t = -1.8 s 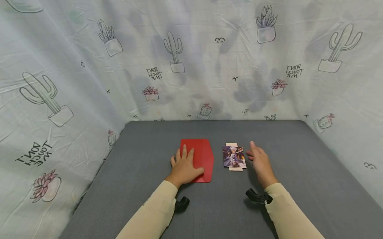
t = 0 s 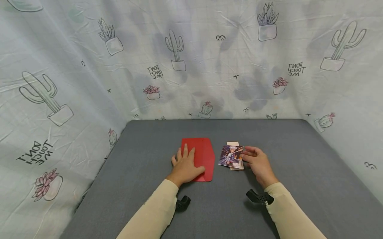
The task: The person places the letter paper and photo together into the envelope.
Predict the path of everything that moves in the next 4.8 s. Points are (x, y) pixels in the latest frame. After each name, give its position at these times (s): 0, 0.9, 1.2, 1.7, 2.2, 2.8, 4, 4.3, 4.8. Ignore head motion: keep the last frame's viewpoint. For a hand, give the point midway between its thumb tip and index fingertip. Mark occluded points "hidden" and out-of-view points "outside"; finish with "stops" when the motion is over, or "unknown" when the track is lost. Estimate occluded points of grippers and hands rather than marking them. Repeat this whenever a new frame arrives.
colorful illustrated photo: (232, 157) (230, 156) (229, 154) (229, 154) (227, 155) (224, 155) (219, 162) (217, 163) (216, 167)
right hand: (242, 152) (239, 154) (238, 153) (239, 153) (236, 154) (233, 153) (227, 160) (227, 161) (224, 165)

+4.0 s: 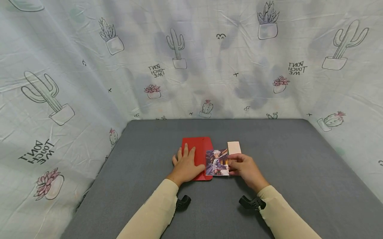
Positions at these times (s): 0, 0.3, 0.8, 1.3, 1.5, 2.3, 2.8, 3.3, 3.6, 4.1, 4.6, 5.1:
colorful illustrated photo: (217, 163) (216, 163) (214, 167) (214, 167) (213, 168) (212, 169) (211, 169) stops
right hand: (226, 161) (225, 162) (223, 165) (222, 166) (222, 167) (223, 165) (222, 167) (221, 167) (220, 167) stops

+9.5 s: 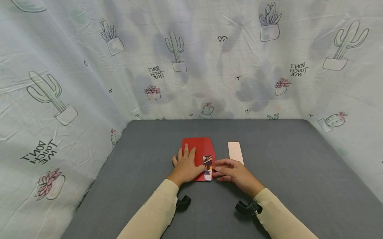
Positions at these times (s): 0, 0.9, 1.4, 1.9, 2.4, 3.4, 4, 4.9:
right hand: (213, 167) (213, 168) (212, 168) (210, 165) (207, 165) (205, 161) (209, 159) (230, 149)

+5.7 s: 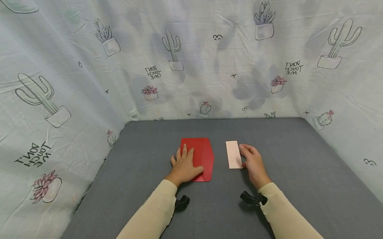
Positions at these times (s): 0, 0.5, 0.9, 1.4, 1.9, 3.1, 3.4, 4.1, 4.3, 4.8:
folded pale pink letter paper: (234, 155) (231, 154) (232, 150) (233, 150) (232, 150) (224, 155) (222, 156) (217, 159) (216, 161) (214, 162)
right hand: (240, 146) (238, 153) (236, 154) (237, 153) (237, 152) (229, 156) (227, 158) (222, 161) (220, 161) (218, 162)

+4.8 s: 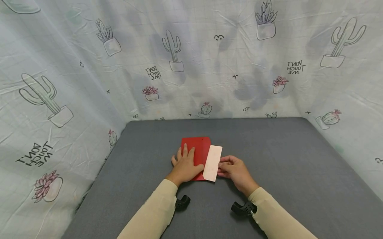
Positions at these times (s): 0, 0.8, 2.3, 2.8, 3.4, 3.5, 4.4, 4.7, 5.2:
right hand: (217, 164) (216, 166) (213, 166) stops

